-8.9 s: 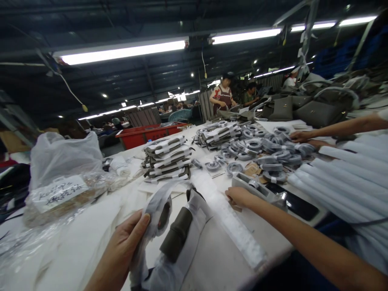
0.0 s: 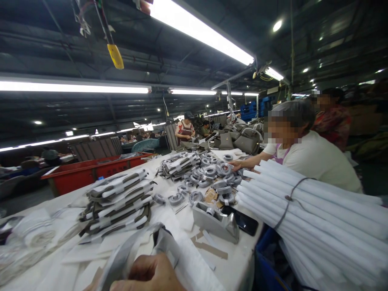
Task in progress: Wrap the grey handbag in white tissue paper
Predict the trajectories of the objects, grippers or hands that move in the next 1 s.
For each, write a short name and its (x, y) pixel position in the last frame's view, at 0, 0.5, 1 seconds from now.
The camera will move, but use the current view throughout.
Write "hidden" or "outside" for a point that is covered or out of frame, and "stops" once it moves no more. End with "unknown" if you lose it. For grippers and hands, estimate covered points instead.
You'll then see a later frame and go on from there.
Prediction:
grey handbag strap piece with white tissue wrap: hidden (137, 269) outside

